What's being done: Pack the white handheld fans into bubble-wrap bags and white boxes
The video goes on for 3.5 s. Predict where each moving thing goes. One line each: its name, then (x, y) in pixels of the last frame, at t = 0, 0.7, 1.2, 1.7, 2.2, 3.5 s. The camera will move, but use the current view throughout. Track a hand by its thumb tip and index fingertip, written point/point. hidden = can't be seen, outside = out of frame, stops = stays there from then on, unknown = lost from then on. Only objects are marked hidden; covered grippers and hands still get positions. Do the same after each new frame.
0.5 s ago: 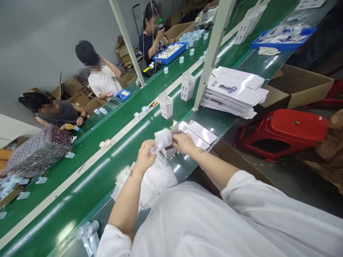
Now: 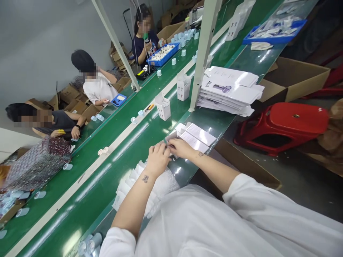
white handheld fan: (152, 136) (147, 127) hidden hidden hidden hidden
white handheld fan: (95, 244) hidden hidden (92, 250) (126, 220) (147, 216)
white box: (170, 143) (147, 127) stops
bubble-wrap bag: hidden hidden hidden hidden (115, 220) (122, 218)
left hand: (167, 154)/(167, 147) (139, 124)/(139, 121) (118, 143)/(116, 142) (102, 254)/(103, 256) (125, 232)/(131, 229) (135, 230)/(136, 223)
right hand: (169, 147)/(169, 147) (177, 154)/(171, 153) (180, 168)/(176, 168) (156, 205)/(157, 208) (121, 218)/(125, 218) (143, 214)/(144, 211)

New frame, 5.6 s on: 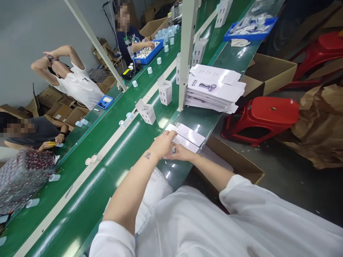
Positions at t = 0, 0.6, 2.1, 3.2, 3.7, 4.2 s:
white handheld fan: hidden hidden outside (135, 251) (135, 255) outside
white box: (170, 148) (167, 151) (147, 120) stops
bubble-wrap bag: hidden hidden (122, 224) (118, 242) (122, 244) (139, 245)
left hand: (171, 145)/(177, 138) (169, 157)/(162, 141) outside outside (142, 239)/(140, 233) outside
right hand: (166, 157)/(163, 145) (172, 160)/(163, 143) (144, 170)/(145, 169) (127, 252)/(131, 248) unknown

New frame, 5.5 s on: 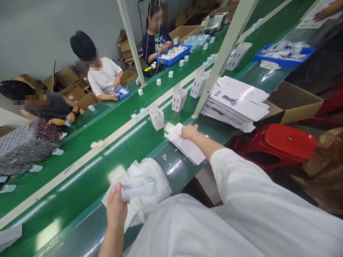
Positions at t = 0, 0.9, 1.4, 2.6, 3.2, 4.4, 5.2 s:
white box: (189, 146) (178, 149) (174, 147) (137, 135) (147, 136) stops
stack of bubble-wrap bags: (140, 187) (140, 187) (140, 187) (140, 187) (139, 191) (121, 215) (137, 193)
left hand: (120, 182)/(122, 184) (173, 152)/(174, 154) (170, 159)/(169, 156) (132, 132)/(129, 129) (130, 227)/(117, 216) outside (113, 243)/(107, 236)
right hand: (183, 136)/(184, 135) (177, 158)/(177, 162) (174, 157)/(176, 161) (166, 185)/(161, 183) (159, 180)/(158, 179) (119, 216)/(121, 220) (107, 239)/(106, 234)

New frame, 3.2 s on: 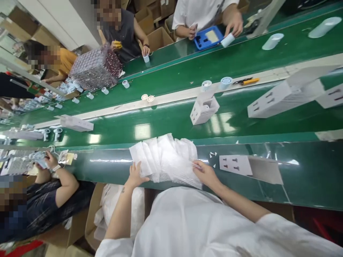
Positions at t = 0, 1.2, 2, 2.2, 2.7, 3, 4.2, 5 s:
stack of bubble-wrap bags: (166, 161) (146, 168) (163, 160) (171, 157) (171, 157) (171, 157) (158, 169) (135, 178)
left hand: (147, 177)/(140, 163) (135, 202)/(134, 198) (133, 178)/(130, 169) (116, 183)/(120, 174) (107, 203)/(110, 194) (100, 204)/(101, 200) (90, 215)/(86, 213) (97, 201)/(105, 188)
right hand: (194, 167)/(192, 165) (144, 168)/(143, 170) (131, 175)/(131, 171) (145, 174)/(143, 164) (115, 214)/(114, 201) (118, 189)/(117, 192) (127, 176)/(131, 166) unknown

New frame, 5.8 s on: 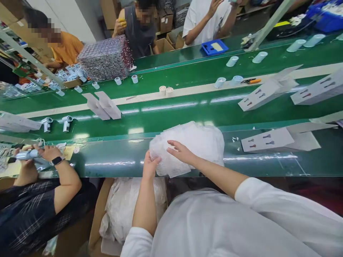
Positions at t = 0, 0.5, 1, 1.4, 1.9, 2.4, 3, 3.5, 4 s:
white handheld fan: hidden hidden hidden hidden (146, 155) (136, 156) (186, 142) (198, 168) (211, 164)
bubble-wrap bag: hidden hidden hidden hidden hidden hidden (175, 154) (174, 151) (180, 145)
stack of bubble-wrap bags: (188, 148) (194, 146) (200, 144) (205, 145) (206, 145) (198, 142) stops
left hand: (161, 158)/(155, 150) (161, 148)/(157, 149) (187, 154)/(178, 147) (190, 154)/(183, 153) (162, 152)/(154, 149) (148, 160)/(143, 164) (180, 167)/(177, 159) (176, 156)/(178, 156) (191, 166)/(197, 164)
right hand: (166, 151)/(165, 146) (178, 147)/(175, 139) (191, 141)/(190, 142) (252, 123)/(242, 127) (265, 136)/(246, 135) (183, 161)/(176, 156) (186, 141)/(185, 144) (200, 166)/(187, 154) (206, 159)/(202, 156)

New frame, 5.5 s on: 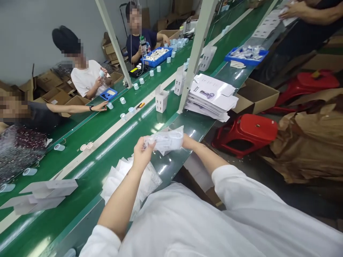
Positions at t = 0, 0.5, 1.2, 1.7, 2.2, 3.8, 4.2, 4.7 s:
white handheld fan: (163, 141) (162, 141) (161, 141) (140, 118) hidden hidden hidden hidden
white handheld fan: outside outside outside outside outside (103, 223) (114, 226) (127, 219)
white box: hidden (166, 139) (160, 140) (140, 120) (139, 130) stops
bubble-wrap bag: hidden hidden hidden (118, 209) (117, 213) hidden (97, 226) (109, 221)
left hand: (152, 143)/(151, 142) (169, 148)/(169, 142) (130, 220)/(115, 214) (140, 214)/(124, 207) (124, 226)/(126, 220) unknown
right hand: (172, 140)/(169, 139) (173, 141)/(168, 134) (161, 155)/(158, 143) (144, 125)/(140, 119) (153, 139)/(156, 138) (99, 222)/(104, 217) (113, 229)/(113, 227) (121, 223)/(119, 223)

